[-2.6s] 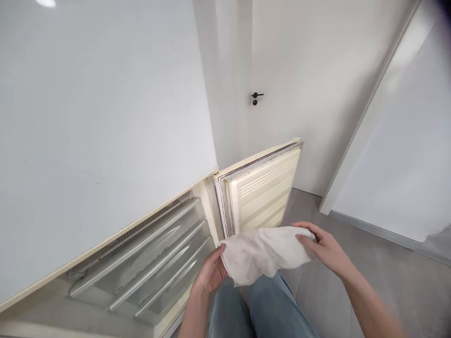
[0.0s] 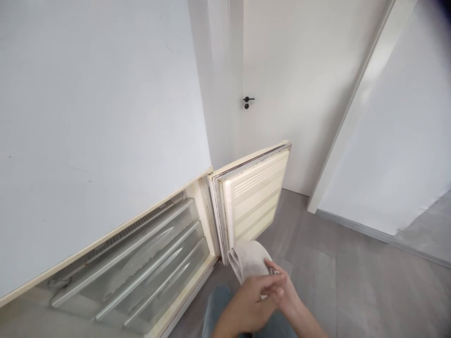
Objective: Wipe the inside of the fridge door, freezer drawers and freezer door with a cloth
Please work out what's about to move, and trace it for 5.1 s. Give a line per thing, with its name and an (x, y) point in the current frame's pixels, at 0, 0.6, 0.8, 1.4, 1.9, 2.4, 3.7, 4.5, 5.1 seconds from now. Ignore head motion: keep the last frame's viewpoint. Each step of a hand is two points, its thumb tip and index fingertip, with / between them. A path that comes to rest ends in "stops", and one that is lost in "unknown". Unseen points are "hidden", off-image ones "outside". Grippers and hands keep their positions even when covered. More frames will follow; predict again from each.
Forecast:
white cleaning cloth: (250, 260) (289, 251) (310, 242) (239, 189) (265, 186) (346, 179) (337, 211) (245, 217) (325, 220)
cream freezer door: (251, 199) (252, 205) (252, 204) (266, 207) (274, 215) (271, 216) (276, 217) stops
left hand: (284, 288)/(288, 271) (242, 159)/(237, 164) (239, 160)/(235, 166) (245, 164)/(241, 173) (249, 166)/(244, 176) (248, 167)/(243, 177) (248, 169)/(246, 176) (252, 169)/(248, 173) (252, 169)/(248, 174)
right hand: (263, 258)/(260, 269) (303, 247)/(290, 238) (318, 243)/(310, 235) (222, 209)/(223, 193) (251, 201)/(249, 188) (333, 185)/(346, 173) (314, 209)/(332, 200) (234, 231)/(229, 218) (310, 214)/(330, 212)

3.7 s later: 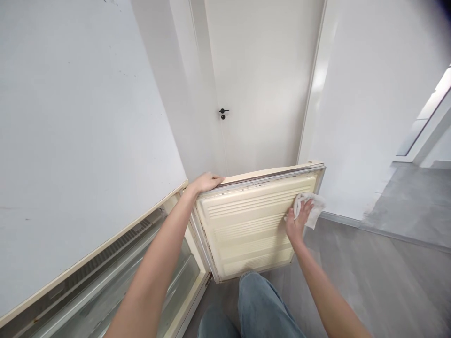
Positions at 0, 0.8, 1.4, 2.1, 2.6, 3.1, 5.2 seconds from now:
white cleaning cloth: (309, 208) (229, 227) (301, 219) (239, 233) (301, 215) (220, 236) (277, 235)
cream freezer door: (256, 223) (260, 223) (258, 223) (254, 223) (253, 222) (253, 224) (245, 212)
right hand: (290, 210)/(303, 199) (219, 244)/(213, 231) (288, 215)/(304, 210) (232, 248)/(226, 235) (288, 213)/(304, 208) (213, 253)/(207, 238) (272, 227)/(283, 229)

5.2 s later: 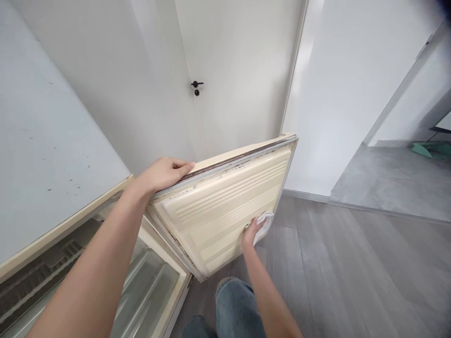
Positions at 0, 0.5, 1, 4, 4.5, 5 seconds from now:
white cleaning cloth: (262, 225) (201, 264) (195, 215) (263, 232) (234, 247) (190, 268)
cream freezer door: (227, 208) (230, 210) (239, 214) (227, 212) (227, 209) (230, 210)
right hand: (257, 218)/(267, 218) (186, 277)/(203, 260) (176, 235)/(168, 222) (268, 212)/(257, 212) unknown

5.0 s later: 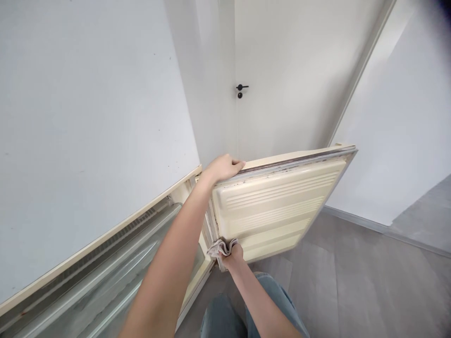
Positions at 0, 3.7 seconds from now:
white cleaning cloth: (221, 251) (336, 203)
cream freezer door: (275, 207) (268, 222)
left hand: (245, 163)/(243, 173) (249, 159)/(246, 159)
right hand: (226, 240)/(226, 237) (374, 199)/(362, 197)

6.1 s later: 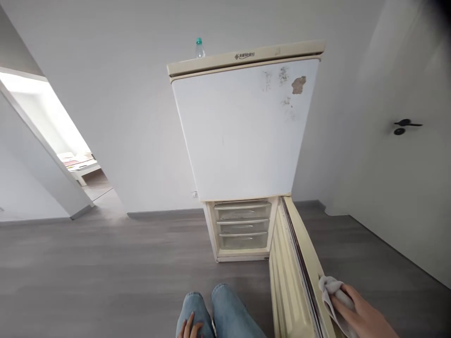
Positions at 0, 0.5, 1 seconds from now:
white cleaning cloth: (335, 299) (292, 287) (274, 287)
cream freezer door: (300, 282) (276, 275) (258, 270)
right hand: (330, 290)/(332, 286) (287, 274)/(292, 276) (271, 271)/(272, 271)

